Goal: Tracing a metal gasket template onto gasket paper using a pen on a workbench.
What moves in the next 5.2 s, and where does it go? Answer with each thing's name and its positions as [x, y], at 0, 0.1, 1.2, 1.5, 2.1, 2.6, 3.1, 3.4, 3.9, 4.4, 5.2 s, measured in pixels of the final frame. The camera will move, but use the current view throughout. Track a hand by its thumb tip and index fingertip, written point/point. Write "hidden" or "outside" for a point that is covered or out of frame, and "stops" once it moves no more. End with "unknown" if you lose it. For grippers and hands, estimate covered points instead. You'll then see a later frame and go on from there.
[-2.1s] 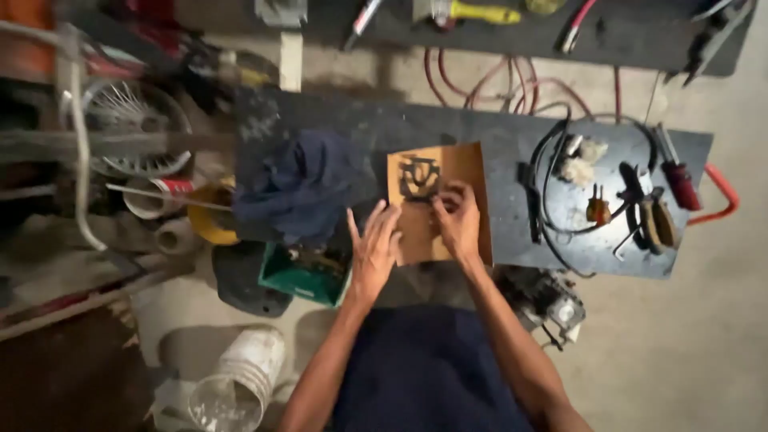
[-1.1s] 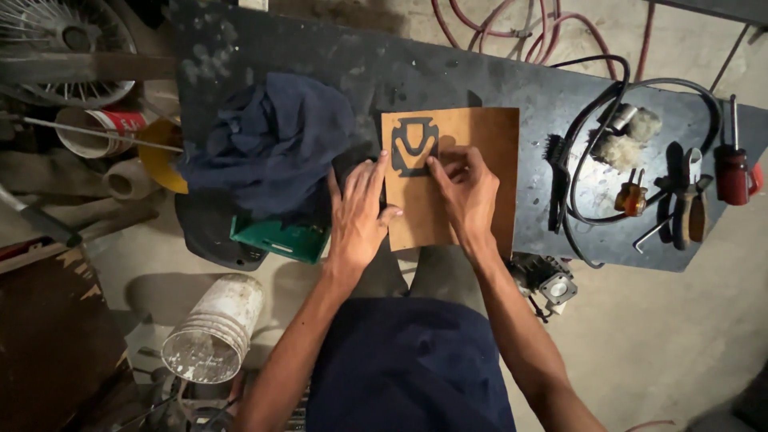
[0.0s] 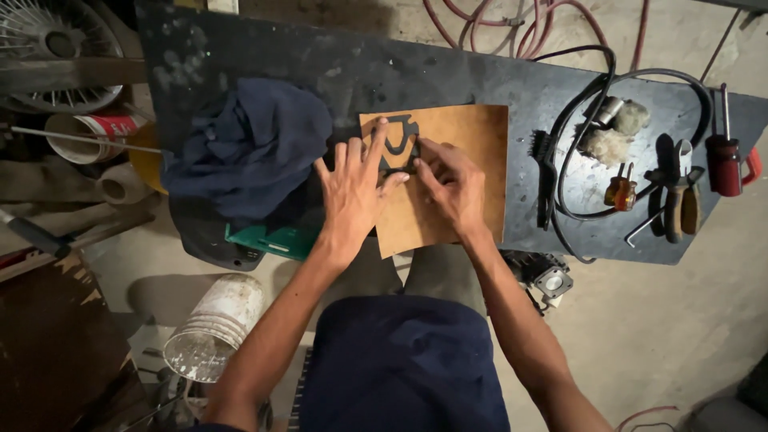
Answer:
orange pen with blue end: hidden hidden hidden hidden hidden outside outside [539, 28] [557, 126] [554, 127] [436, 156]
left hand: [407, 176]/[382, 120] [406, 176]/[383, 122] [403, 171]/[418, 134] [387, 163]/[418, 138] [404, 166]/[419, 137] [393, 181]/[418, 134] [411, 171]/[426, 135] [410, 171]/[422, 134] [394, 171]/[423, 138] [394, 175]/[419, 129] [379, 184]/[350, 140]
right hand: [417, 162]/[424, 138] [418, 161]/[425, 137] [463, 172]/[467, 141] [469, 171]/[471, 144] [629, 152]/[628, 116] outside unknown

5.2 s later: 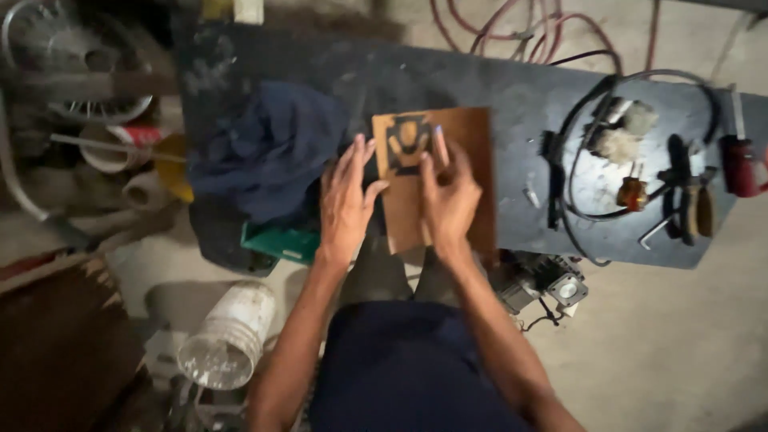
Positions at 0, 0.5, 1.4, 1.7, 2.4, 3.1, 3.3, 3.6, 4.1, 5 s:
orange pen with blue end: [442, 150] [434, 146] [433, 149] [434, 149] [434, 150] [484, 143] [491, 135] [488, 133] [456, 157] [430, 151]
left hand: [387, 182]/[360, 138] [388, 180]/[360, 139] [389, 180]/[369, 139] [388, 179]/[381, 129] [403, 172]/[403, 128] [402, 168]/[407, 128] [402, 157]/[416, 123] [406, 167]/[416, 124] [398, 167]/[410, 123] [399, 167]/[404, 127]
right hand: [422, 159]/[443, 144] [416, 152]/[434, 147] [416, 155]/[434, 151] [417, 155]/[434, 151] [416, 157]/[434, 154] [490, 149]/[470, 148] [488, 148]/[475, 145] [478, 145]/[475, 143] [447, 153]/[448, 150] [426, 153]/[427, 147]

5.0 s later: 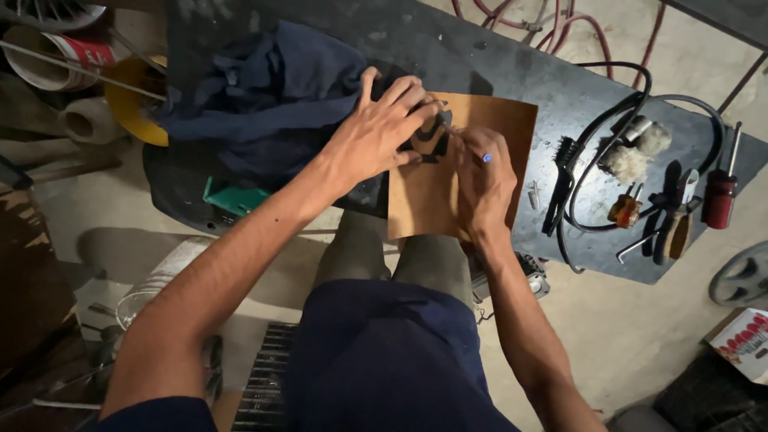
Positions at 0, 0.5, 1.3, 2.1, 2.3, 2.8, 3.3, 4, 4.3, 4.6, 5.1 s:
orange pen with blue end: [469, 144] [456, 160] [446, 152] [442, 180] [446, 177] [452, 173] [465, 163] [480, 135] [468, 137] [462, 149] [456, 155]
right hand: [459, 144]/[462, 137] [448, 157]/[450, 151] [435, 147]/[435, 139] [433, 179]/[429, 168] [435, 178]/[431, 167] [440, 174]/[438, 166] [455, 167]/[459, 164] [471, 135]/[474, 133] [453, 141]/[459, 129] [449, 152]/[453, 138] [442, 156]/[447, 143]

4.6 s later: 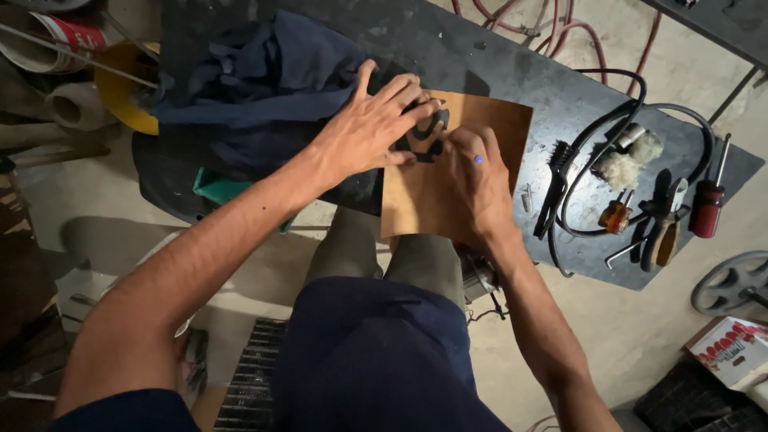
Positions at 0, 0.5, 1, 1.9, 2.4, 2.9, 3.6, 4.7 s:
orange pen with blue end: [461, 148] [454, 154] [443, 147] [475, 136] [476, 153] [453, 178] [436, 146] [448, 156]
right hand: [447, 150]/[452, 137] [441, 154]/[445, 141] [430, 147]/[429, 134] [461, 140]/[462, 133] [461, 153]/[469, 140] [445, 179]/[442, 164] [425, 152]/[424, 145] [437, 156]/[433, 145]

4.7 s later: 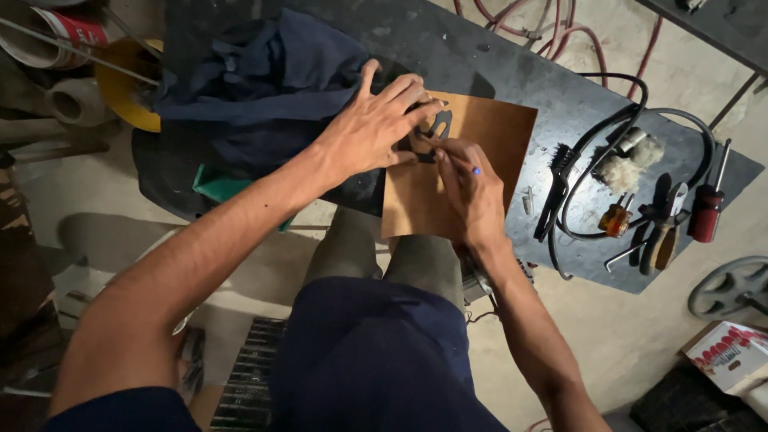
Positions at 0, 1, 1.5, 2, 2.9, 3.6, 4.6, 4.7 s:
orange pen with blue end: [451, 157] [478, 132] [485, 129] [463, 158] [439, 171] [447, 168] [493, 140] [509, 143]
right hand: [440, 157]/[436, 146] [459, 137]/[465, 136] [471, 131]/[476, 128] [453, 163]/[458, 147] [427, 173]/[423, 157] [435, 169]/[435, 157] [486, 136]/[486, 136] [495, 138]/[486, 138]

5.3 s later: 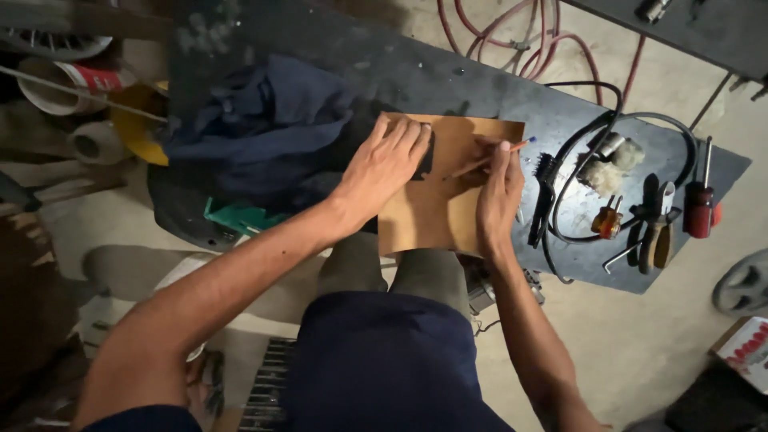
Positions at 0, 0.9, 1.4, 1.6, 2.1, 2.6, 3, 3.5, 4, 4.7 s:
orange pen with blue end: [490, 158] [450, 149] [439, 153] [439, 153] [439, 153] [438, 153] [439, 154] [437, 153] [495, 148] [473, 170]
left hand: [411, 144]/[424, 130] [416, 163]/[430, 145] [422, 162]/[426, 154] [421, 165]/[430, 152] [403, 177]/[406, 150] [410, 174]/[410, 138] [400, 176]/[409, 136] [410, 180]/[420, 121] [409, 177]/[415, 126] [407, 174]/[422, 133]
right hand: [508, 143]/[478, 138] [428, 183]/[434, 129] [424, 184]/[423, 129] [427, 182]/[423, 129] [423, 182]/[423, 126] [422, 181]/[423, 125] [421, 181]/[423, 125] [418, 182]/[422, 125] [490, 152]/[472, 128] [457, 160]/[457, 150]

